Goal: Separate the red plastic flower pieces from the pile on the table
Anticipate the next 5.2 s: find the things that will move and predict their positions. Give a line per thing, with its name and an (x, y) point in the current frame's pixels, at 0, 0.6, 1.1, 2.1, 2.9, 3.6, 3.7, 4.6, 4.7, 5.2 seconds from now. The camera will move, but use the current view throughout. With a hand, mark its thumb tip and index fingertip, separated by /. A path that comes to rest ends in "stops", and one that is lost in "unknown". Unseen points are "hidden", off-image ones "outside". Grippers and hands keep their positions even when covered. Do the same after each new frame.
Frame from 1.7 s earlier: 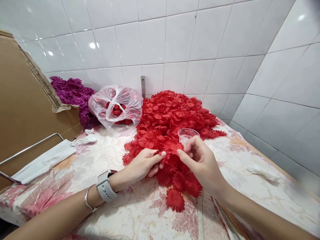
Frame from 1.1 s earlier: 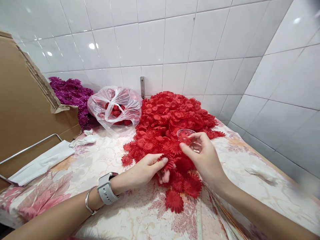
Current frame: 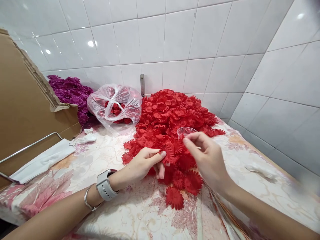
thin stack of red flower pieces: (168, 154) (169, 152) (170, 153) (168, 152) (171, 153) (166, 155) (165, 155) (167, 149) (167, 147) hidden
left hand: (168, 152)/(162, 171) (169, 153)/(162, 171) (170, 154)/(161, 171) (167, 151)/(162, 171) (169, 153)/(164, 170) (170, 155)/(153, 169) (170, 155)/(152, 169) (170, 154)/(171, 167) (166, 150)/(169, 152) (128, 126)/(129, 121)
right hand: (184, 140)/(185, 143) (176, 150)/(174, 154) (182, 143)/(185, 148) (185, 141)/(186, 144) (179, 147)/(182, 153) (168, 158)/(169, 164) (169, 158)/(168, 164) (180, 143)/(190, 147) (179, 144)/(188, 149) (172, 157)/(169, 157)

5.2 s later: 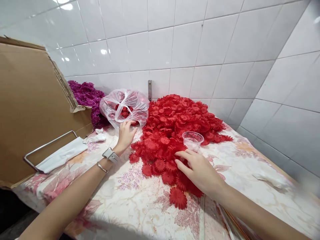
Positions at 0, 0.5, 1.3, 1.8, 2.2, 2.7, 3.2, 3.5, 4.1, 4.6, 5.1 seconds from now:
thick stack of red flower pieces: hidden hidden hidden (135, 124) (131, 123) (131, 124) (128, 125) (122, 125) (164, 156) (171, 157) (161, 143)
left hand: (136, 127)/(137, 123) (137, 124)/(136, 121) (140, 124)/(139, 121) (138, 127)/(137, 123) (133, 119)/(132, 117) (131, 117)/(132, 117) (128, 116)/(132, 125) (122, 114)/(124, 125) (177, 168)/(169, 153) (179, 169)/(173, 155) (160, 135)/(165, 141)
right hand: (177, 159)/(174, 159) (178, 158)/(174, 160) (177, 161)/(172, 164) (176, 162)/(172, 165) (177, 161)/(172, 163) (177, 160)/(172, 162) (180, 158)/(175, 160) (180, 158)/(176, 160) (173, 157)/(172, 160) (176, 154)/(181, 169) (212, 128)/(215, 138)

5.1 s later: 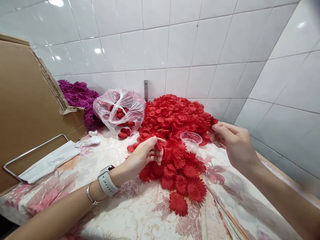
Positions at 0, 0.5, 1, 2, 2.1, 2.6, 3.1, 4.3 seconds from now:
thick stack of red flower pieces: (159, 145) (149, 146) (151, 142) (145, 146) (144, 147) (151, 143) (141, 145) (154, 152)
single red flower piece: (213, 125) (224, 139) (223, 154) hidden hidden hidden hidden hidden
left hand: (158, 138)/(163, 143) (151, 135)/(148, 156) (150, 132)/(156, 130) (148, 134)/(150, 152) (147, 133)/(144, 154) (154, 136)/(159, 136) (145, 130)/(145, 147) (153, 142)/(165, 148)
right hand: (211, 128)/(215, 139) (222, 137)/(230, 145) (224, 154)/(237, 158) (180, 117)/(182, 122) (195, 116)/(196, 123) (198, 125)/(199, 132) (200, 124)/(202, 131) (191, 137)/(189, 143)

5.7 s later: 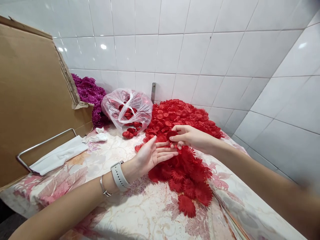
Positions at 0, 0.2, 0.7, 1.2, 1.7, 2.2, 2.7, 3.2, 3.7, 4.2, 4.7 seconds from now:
thick stack of red flower pieces: (173, 135) (184, 133) (199, 134) (204, 135) (205, 138) (207, 132) (209, 132) (180, 144) (184, 143) (188, 142) (199, 144)
left hand: (159, 137)/(172, 144) (157, 133)/(163, 136) (166, 148)/(167, 146) (170, 160)/(176, 154) (172, 161)/(178, 159) (171, 159)/(175, 156) (157, 137)/(158, 131) (161, 108)/(170, 108) (193, 118)/(196, 114) (166, 126)/(167, 117) (156, 137)/(155, 127)
right hand: (170, 139)/(172, 136) (182, 137)/(177, 130) (199, 139)/(191, 133) (203, 134)/(198, 134) (208, 142)/(195, 138) (202, 132)/(199, 128) (204, 133)/(201, 129) (178, 144)/(175, 140) (173, 152)/(166, 153) (185, 139)/(188, 141) (194, 144)/(193, 142)

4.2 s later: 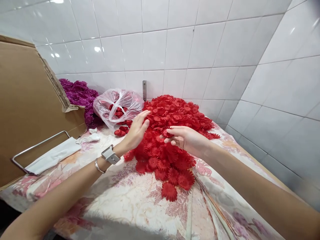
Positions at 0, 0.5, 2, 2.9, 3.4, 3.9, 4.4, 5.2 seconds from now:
thick stack of red flower pieces: (169, 134) (180, 135) (208, 117) (209, 122) (207, 125) (206, 125) (207, 126) (202, 127)
bunch of loose red flower pieces: (164, 161) (164, 161) (165, 132) (157, 144) (148, 144) (160, 145) (160, 115) (156, 104)
left hand: (148, 121)/(150, 113) (143, 133)/(143, 123) (163, 140)/(164, 137) (160, 156)/(169, 134) (135, 158)/(135, 128) (166, 154)/(165, 139) (159, 107)/(157, 109) (168, 95)/(166, 87)
right hand: (166, 132)/(167, 133) (174, 135)/(176, 134) (202, 115)/(202, 117) (202, 121)/(200, 119) (199, 124)/(198, 121) (199, 124)/(197, 121) (200, 124)/(199, 122) (199, 125)/(197, 124)

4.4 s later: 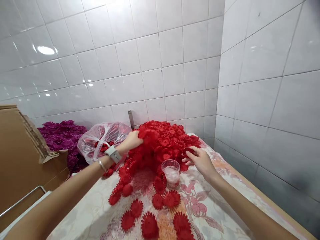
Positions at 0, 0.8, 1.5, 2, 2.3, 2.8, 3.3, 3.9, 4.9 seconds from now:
thick stack of red flower pieces: (191, 153) (188, 154) (192, 153) (191, 157) (190, 158) (187, 159) (187, 157) (197, 150) (195, 153)
bunch of loose red flower pieces: (147, 147) (142, 135) (141, 151) hidden hidden hidden hidden hidden hidden
left hand: (144, 139)/(143, 141) (151, 126)/(149, 117) (147, 133)/(147, 126) (118, 180)/(116, 168) (110, 178)/(110, 173) (130, 179)/(126, 168) (127, 213)/(128, 171) outside/(188, 203) (167, 180)/(156, 167)
right hand: (185, 152)/(183, 149) (184, 153)/(183, 151) (186, 152)/(185, 150) (183, 157)/(182, 155) (183, 157)/(182, 156) (182, 159)/(180, 157) (183, 157)/(181, 155) (189, 149)/(190, 149) (188, 152)/(189, 152)

